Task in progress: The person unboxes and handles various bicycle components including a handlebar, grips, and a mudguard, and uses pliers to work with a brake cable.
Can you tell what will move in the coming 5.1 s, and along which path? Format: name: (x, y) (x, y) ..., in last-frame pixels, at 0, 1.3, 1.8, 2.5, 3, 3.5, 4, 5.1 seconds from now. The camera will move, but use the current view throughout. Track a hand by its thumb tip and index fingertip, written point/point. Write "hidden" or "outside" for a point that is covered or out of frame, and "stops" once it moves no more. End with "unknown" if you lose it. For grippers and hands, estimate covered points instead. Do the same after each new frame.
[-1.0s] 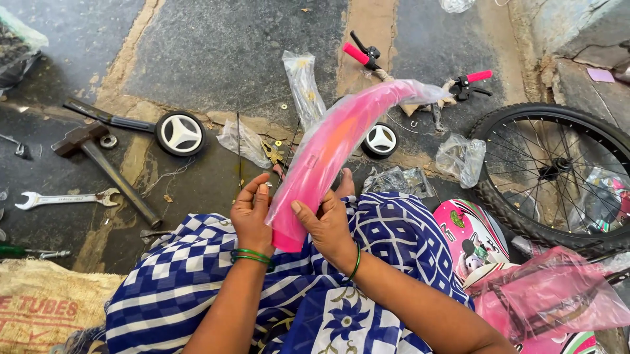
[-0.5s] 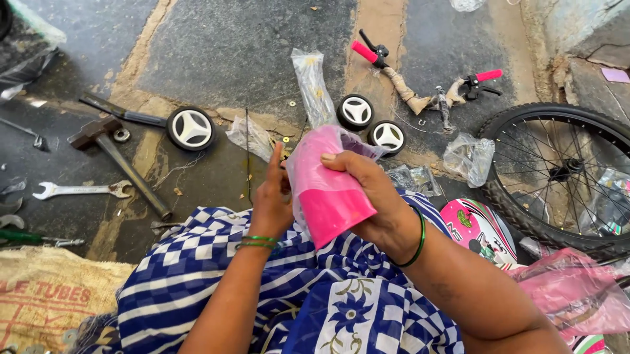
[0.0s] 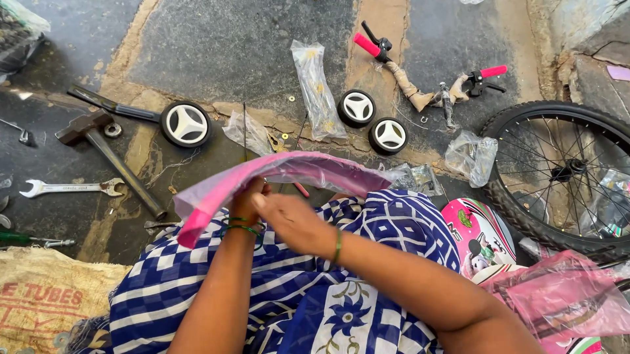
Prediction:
pink mudguard in clear plastic wrap: (276, 167) (251, 113) (284, 119) (300, 121) (308, 125) (299, 127) (301, 127) (287, 129)
left hand: (260, 175)/(267, 182) (315, 203)/(316, 198) (317, 204)/(319, 200) (316, 204)/(321, 201) (317, 209)/(319, 205) (313, 211)/(314, 207) (312, 210)/(311, 206) (309, 206)/(309, 201)
right hand: (258, 203)/(259, 219) (326, 183)/(335, 189) (332, 187)/(333, 191) (329, 187)/(332, 179) (319, 206)/(324, 203) (320, 209)/(316, 209) (320, 211)/(316, 211) (316, 207)/(318, 208)

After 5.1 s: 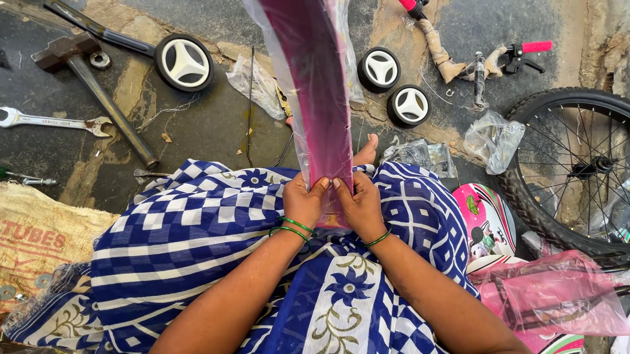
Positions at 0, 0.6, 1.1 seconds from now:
pink mudguard in clear plastic wrap: (315, 88) (333, 71) (340, 88)
left hand: (327, 179)/(327, 173) (316, 141)/(316, 134) (292, 132)/(318, 139)
right hand: (335, 182)/(337, 183) (329, 138)/(323, 137) (333, 146)/(324, 147)

